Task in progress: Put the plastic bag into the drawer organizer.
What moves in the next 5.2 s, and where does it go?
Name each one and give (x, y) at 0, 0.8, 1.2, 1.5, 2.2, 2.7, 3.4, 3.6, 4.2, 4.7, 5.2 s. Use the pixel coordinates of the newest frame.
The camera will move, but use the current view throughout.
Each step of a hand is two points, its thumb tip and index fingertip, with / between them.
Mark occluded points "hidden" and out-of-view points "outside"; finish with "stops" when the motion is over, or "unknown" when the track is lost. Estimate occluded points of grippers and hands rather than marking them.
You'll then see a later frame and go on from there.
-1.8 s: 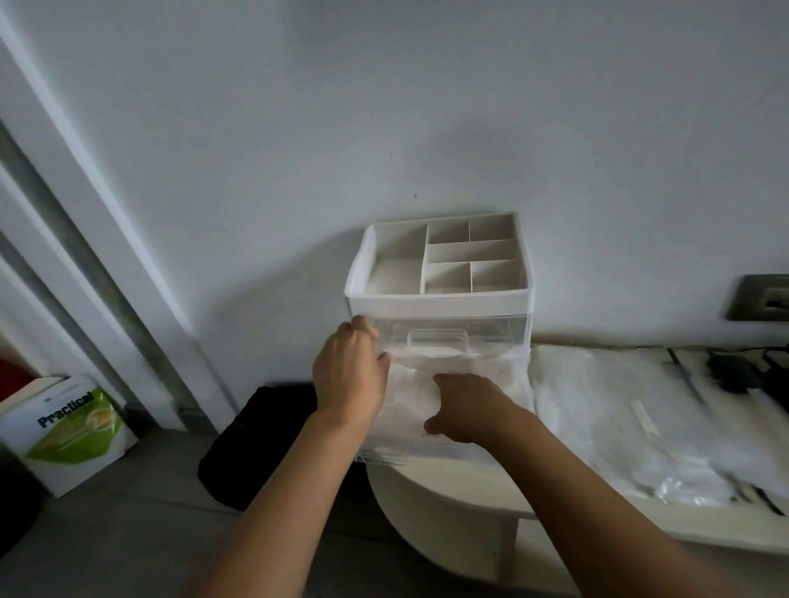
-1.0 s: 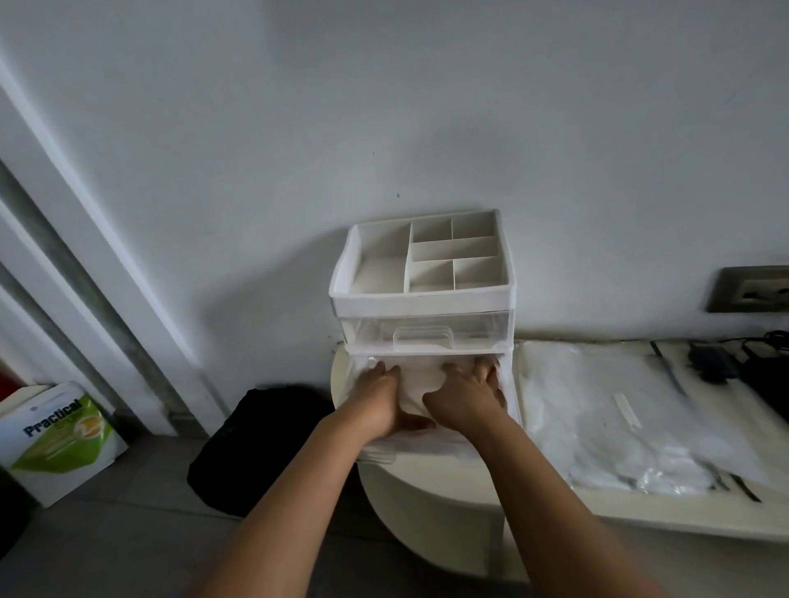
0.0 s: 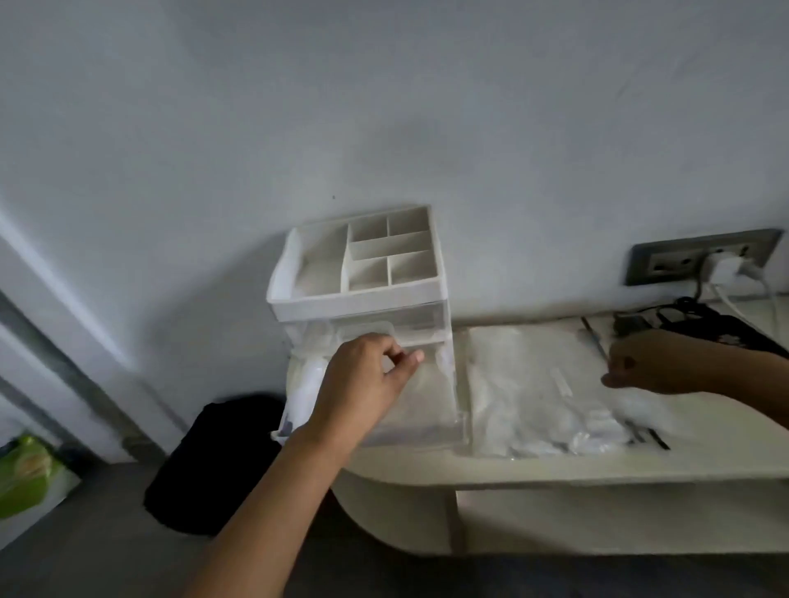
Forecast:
clear plastic glove: hidden (645, 408) (651, 407) (666, 367) (696, 408) (643, 384) (468, 374) (413, 370) (361, 393) (370, 395) (374, 391)
left hand: (418, 350)/(400, 367) (602, 415)/(557, 375) (596, 415)/(551, 371) (597, 413)/(553, 380) (634, 356)/(599, 348) (576, 338)/(580, 347) (426, 318)/(418, 320) (359, 330)/(358, 334) (345, 348)/(333, 365) (354, 351)/(351, 362) (377, 399)/(355, 366)
right hand: (591, 372)/(607, 378) (646, 414)/(648, 406) (657, 389)/(656, 394) (669, 341)/(679, 347) (665, 352)/(660, 364) (654, 351)/(639, 343) (531, 355)/(518, 370) (482, 331)/(489, 347) (377, 372)/(342, 364) (355, 415)/(351, 387) (389, 383)/(406, 339)

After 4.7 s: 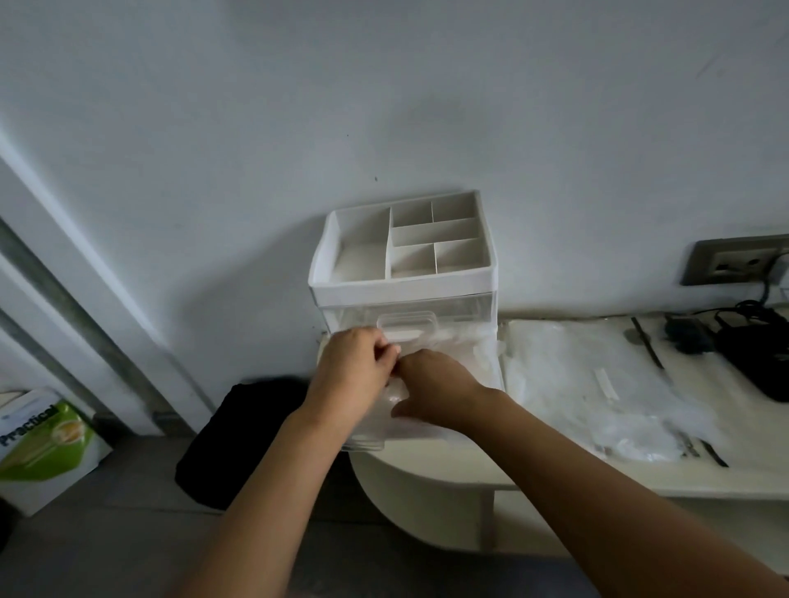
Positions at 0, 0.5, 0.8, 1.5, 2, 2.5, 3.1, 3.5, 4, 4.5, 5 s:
clear plastic glove: (413, 388) (413, 384) (414, 385) (439, 385) stops
clear plastic glove: hidden hidden hidden hidden hidden (668, 406) (666, 415) (691, 378) (750, 333) outside (674, 369)
left hand: (393, 341)/(388, 352) (410, 391)/(387, 356) (410, 407)/(385, 363) (432, 345)/(418, 363) (632, 376)/(611, 349) (631, 408)/(583, 359) (617, 394)/(584, 372) (610, 394)/(575, 381) (607, 325)/(618, 349) (749, 350)/outside (636, 365)/(623, 337)
right hand: (391, 407)/(386, 378) (425, 376)/(441, 331) (434, 365)/(448, 337) (634, 360)/(626, 358) (683, 407)/(691, 411) (698, 394)/(663, 388) (674, 400)/(682, 409) (714, 344)/(712, 355) outside/(778, 278) outside (738, 321)/(682, 350)

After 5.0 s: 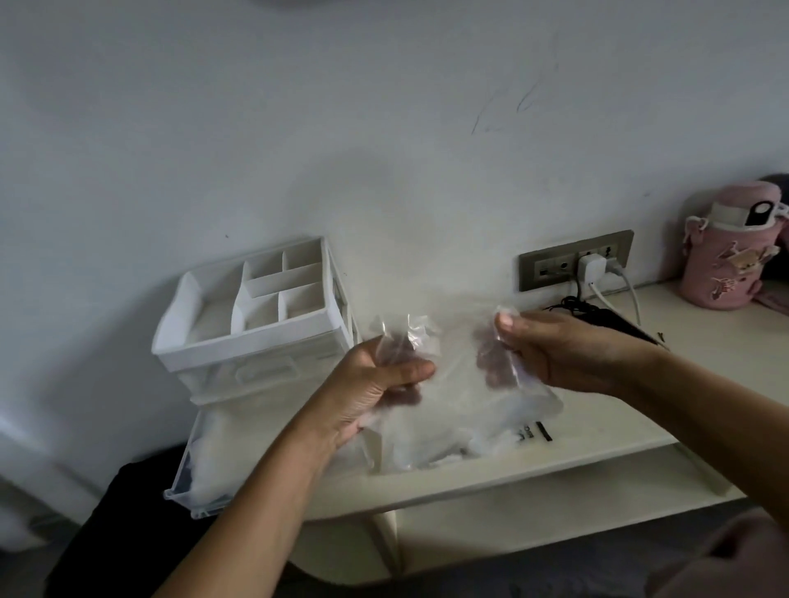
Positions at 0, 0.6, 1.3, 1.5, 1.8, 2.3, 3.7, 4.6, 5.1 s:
clear plastic glove: (456, 376) (327, 413) (262, 420) (261, 433) (269, 433) (280, 428) (267, 406) hidden hidden
clear plastic drawer: (269, 451) (269, 451) (269, 451) (269, 451) (269, 451) (269, 451) (271, 421) (281, 398) (281, 398)
left hand: (430, 378)/(424, 355) (295, 389)/(295, 384) (233, 405)/(222, 418) (227, 405)/(215, 413) (254, 399)/(252, 396) (287, 450)/(267, 398) (222, 447)/(186, 392) (268, 419)/(268, 423) (300, 404)/(308, 417)
right hand: (485, 331)/(470, 358) (342, 371)/(343, 375) (269, 389)/(244, 382) (264, 430)/(249, 404) (255, 466)/(266, 422) (284, 430)/(301, 381) (314, 417)/(348, 361) (335, 378)/(354, 363) (335, 378)/(354, 363)

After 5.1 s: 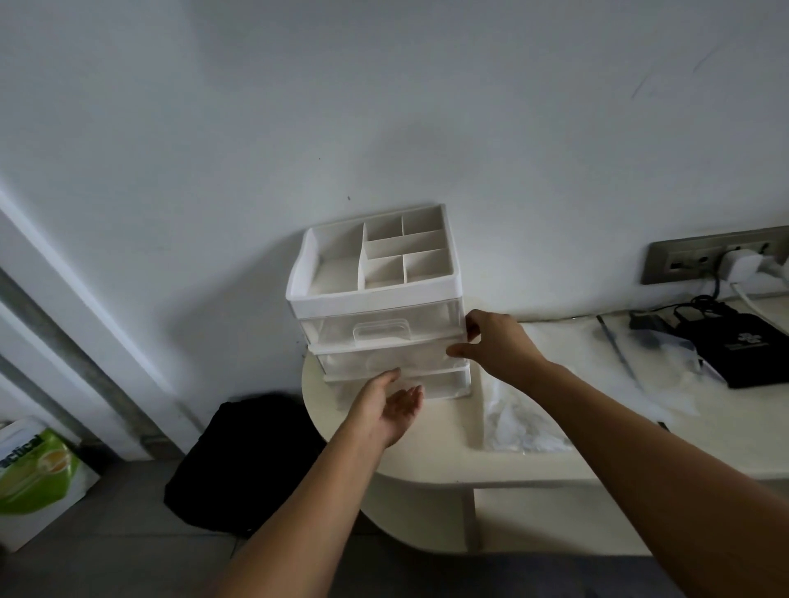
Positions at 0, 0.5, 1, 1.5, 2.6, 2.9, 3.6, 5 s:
clear plastic glove: hidden hidden hidden hidden (670, 386) (709, 362) (699, 337) (410, 400)
clear plastic drawer: (397, 387) (398, 428) stops
left hand: (407, 370)/(412, 383) (417, 441)/(421, 455) (444, 455)/(449, 474) (599, 402)/(581, 397) (600, 406)/(550, 380) (611, 413)/(555, 381) (583, 320)/(607, 352) (401, 403)/(402, 360)
right hand: (447, 349)/(465, 337) (449, 348)/(468, 338) (481, 348)/(492, 339) (657, 403)/(689, 405) (650, 388)/(648, 386) (689, 330)/(688, 341) (684, 304)/(678, 305) (433, 370)/(445, 388)

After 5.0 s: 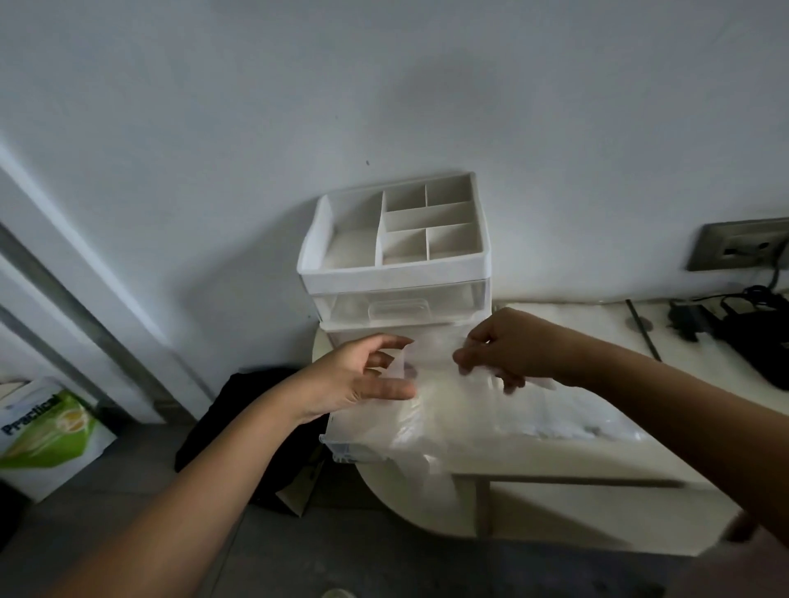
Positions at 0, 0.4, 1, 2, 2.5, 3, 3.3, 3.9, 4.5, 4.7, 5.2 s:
clear plastic glove: (438, 401) (427, 392) (402, 402) (424, 411) (462, 388) stops
clear plastic glove: hidden hidden hidden hidden hidden hidden (647, 385) (673, 374) (672, 337) (678, 354) (648, 365)
left hand: (419, 393)/(419, 343) (400, 378)/(406, 368) (361, 372)/(359, 380) (434, 436)/(385, 360) (441, 381)/(422, 392) (594, 413)/(578, 376) (604, 420)/(584, 368) (612, 419)/(593, 369) (616, 406)/(589, 372) (635, 307)/(634, 342) (640, 313)/(645, 316)
right hand: (453, 356)/(466, 376) (453, 352)/(472, 366) (422, 417)/(396, 390) (442, 414)/(428, 381) (610, 363)/(611, 361) (700, 373)/(681, 375) (688, 394)/(691, 398) (720, 355)/(745, 372) (748, 269)/(747, 284) (723, 268)/(722, 285) (684, 297)/(668, 321)

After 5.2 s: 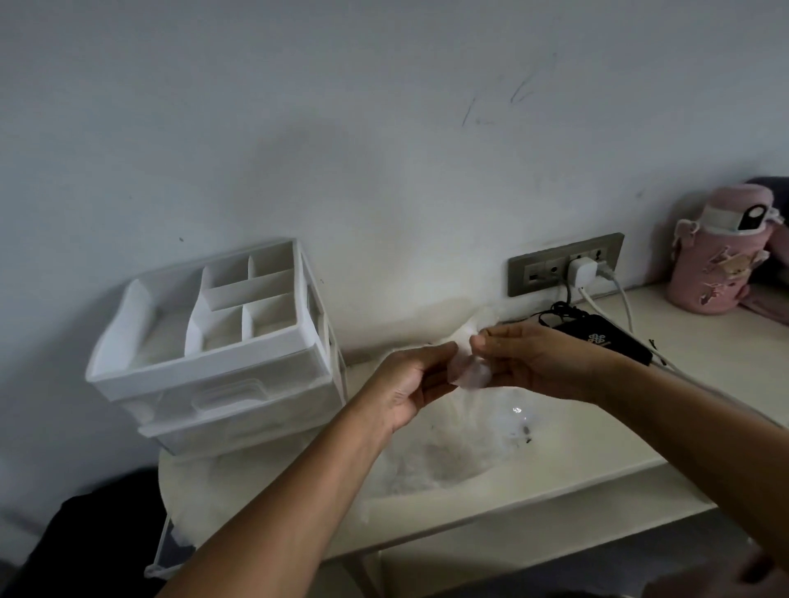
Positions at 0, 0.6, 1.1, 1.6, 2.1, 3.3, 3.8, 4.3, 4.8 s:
clear plastic glove: (466, 401) (469, 394) (436, 375) (411, 393) (346, 447) (273, 498) (261, 502) (260, 502) (284, 487)
left hand: (458, 351)/(461, 354) (439, 358)/(446, 365) (372, 320)/(386, 332) (343, 361)/(362, 370) (294, 392)/(324, 405) (215, 455)/(216, 462) (212, 461)/(209, 478) (180, 442)/(182, 444) (281, 525)/(260, 438)
right hand: (473, 338)/(466, 362) (457, 357)/(463, 349) (498, 403)/(487, 399) (442, 330)/(452, 338) (327, 419)/(314, 419) (317, 455)/(322, 456) (266, 455)/(249, 451) (278, 515)/(272, 466) (311, 513)/(308, 458)

